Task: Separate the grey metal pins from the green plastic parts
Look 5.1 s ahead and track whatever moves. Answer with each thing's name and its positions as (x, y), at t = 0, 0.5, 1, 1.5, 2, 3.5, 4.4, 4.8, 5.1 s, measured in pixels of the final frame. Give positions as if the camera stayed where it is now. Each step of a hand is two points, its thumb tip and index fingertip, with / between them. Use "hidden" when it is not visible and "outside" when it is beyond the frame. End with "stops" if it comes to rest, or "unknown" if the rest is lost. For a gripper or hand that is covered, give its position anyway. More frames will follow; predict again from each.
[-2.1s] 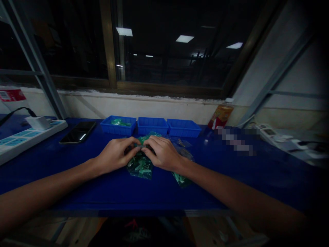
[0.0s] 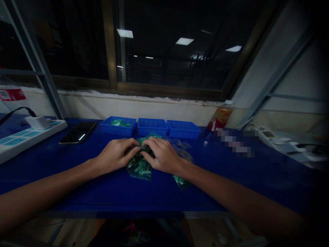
grey metal pin: (141, 148) (141, 147) (140, 147) (142, 148) (141, 147) (167, 125) (168, 127) hidden hidden
left hand: (139, 149)/(138, 149) (139, 150)/(142, 143) (138, 150)/(141, 147) (139, 149)/(137, 151) (139, 150)/(141, 145) (138, 151)/(140, 149) (139, 158)/(141, 154) stops
right hand: (143, 152)/(143, 148) (143, 151)/(144, 149) (144, 149)/(145, 150) (144, 151)/(144, 148) (144, 150)/(145, 149) (168, 127)/(168, 125) (168, 128)/(169, 127) (168, 128)/(168, 127) (164, 130)/(166, 131)

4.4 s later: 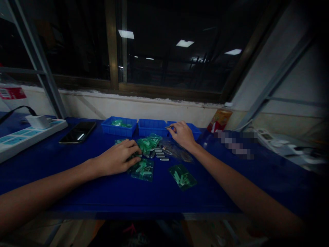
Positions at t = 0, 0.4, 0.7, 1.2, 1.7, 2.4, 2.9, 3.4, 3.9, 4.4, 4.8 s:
small clear plastic bag: hidden hidden hidden hidden (162, 129) (143, 141) (144, 138) (142, 143) (143, 143) (144, 140) (140, 136)
left hand: (140, 158)/(142, 155) (140, 160)/(143, 155) (139, 160)/(143, 155) (139, 161)/(143, 155) (142, 154)/(143, 153) (138, 145)/(136, 146) (139, 149)/(139, 150) (136, 134)/(141, 147) (140, 143)/(137, 144) (137, 137)/(139, 142) (138, 140)/(135, 143)
right hand: (168, 129)/(169, 128) (169, 129)/(169, 128) (165, 131)/(166, 132) (163, 145)/(164, 145) (167, 127)/(165, 130) (143, 153)/(144, 148) (147, 146)/(146, 152) (151, 149)/(144, 147) (145, 149)/(146, 145) (153, 145)/(151, 145) (148, 150)/(146, 149)

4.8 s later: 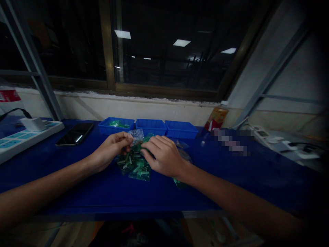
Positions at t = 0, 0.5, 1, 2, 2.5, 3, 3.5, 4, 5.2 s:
small clear plastic bag: (136, 136) (140, 146) (143, 141) (140, 146) (141, 145) (140, 143) (139, 153) (141, 145) (140, 143)
left hand: (134, 140)/(131, 143) (133, 146)/(137, 147) (137, 144)/(137, 145) (136, 141)/(140, 145) (135, 150)/(140, 147) (135, 139)/(139, 147) (138, 150)/(140, 148) (131, 149)/(138, 148) (138, 155)/(140, 154)
right hand: (144, 150)/(143, 149) (143, 144)/(142, 149) (151, 148)/(139, 148) (149, 148)/(141, 148) (143, 144)/(142, 153) (146, 146)/(142, 146) (147, 152)/(139, 150) (143, 142)/(144, 152) (143, 145)/(142, 148)

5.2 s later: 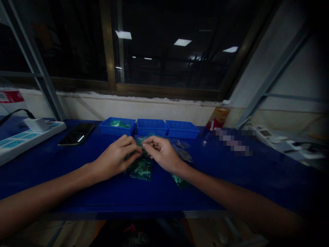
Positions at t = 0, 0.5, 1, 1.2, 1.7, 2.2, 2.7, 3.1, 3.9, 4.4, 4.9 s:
small clear plastic bag: (141, 143) (141, 142) (142, 145) (141, 142) (143, 141) (140, 143) (141, 144) (154, 127) (173, 127) hidden hidden
small clear plastic bag: hidden hidden hidden hidden hidden hidden hidden hidden hidden (165, 143) (158, 128)
left hand: (139, 155)/(141, 154) (137, 144)/(135, 146) (139, 149)/(141, 149) (136, 139)/(137, 150) (135, 147)/(137, 148) (137, 143)/(137, 151) (135, 145)/(137, 146) (140, 161)/(146, 154) (139, 166)/(146, 155) (139, 166)/(147, 155) (140, 158)/(145, 147)
right hand: (144, 145)/(143, 148) (146, 151)/(139, 147) (145, 147)/(140, 145) (148, 149)/(138, 145) (145, 146)/(142, 145) (147, 149)/(139, 144) (144, 143)/(141, 150) (159, 130)/(158, 133) (174, 128)/(172, 127) (165, 140)/(163, 138) (165, 130)/(161, 120)

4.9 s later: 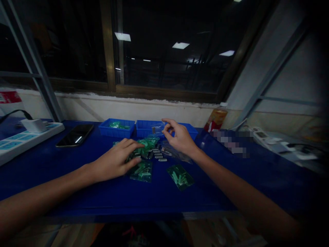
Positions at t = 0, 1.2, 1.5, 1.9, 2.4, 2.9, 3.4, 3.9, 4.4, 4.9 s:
small clear plastic bag: (158, 130) (142, 147) (140, 149) (140, 150) (141, 146) (142, 146) (139, 144) (141, 140) (139, 148) (143, 151)
left hand: (140, 159)/(145, 149) (138, 146)/(137, 149) (138, 146)/(137, 150) (139, 151)/(137, 154) (135, 139)/(137, 152) (139, 147)/(140, 141) (135, 143)/(134, 142) (134, 137)/(136, 144) (136, 142)/(135, 143) (135, 153)/(141, 155)
right hand: (164, 132)/(160, 122) (144, 150)/(147, 152) (143, 154)/(144, 158) (144, 151)/(143, 154) (150, 148)/(146, 148) (148, 154)/(138, 154) (143, 148)/(142, 148) (149, 144)/(147, 146) (146, 146)/(144, 147) (144, 143)/(140, 148)

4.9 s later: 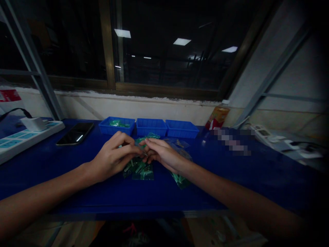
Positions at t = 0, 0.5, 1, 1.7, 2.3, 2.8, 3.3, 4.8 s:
small clear plastic bag: (143, 149) (144, 142) (142, 141) (140, 143) (143, 144) (153, 128) (197, 107) hidden
left hand: (135, 152)/(141, 153) (138, 147)/(139, 148) (137, 140)/(132, 143) (135, 138)/(138, 148) (136, 149)/(140, 150) (135, 153)/(146, 153) (140, 162)/(147, 157) (142, 157)/(147, 157)
right hand: (144, 141)/(140, 146) (151, 142)/(151, 142) (150, 147)/(144, 148) (149, 147)/(145, 147) (144, 149)/(141, 149) (160, 130)/(162, 128) (199, 111)/(200, 108) (165, 129)/(162, 131)

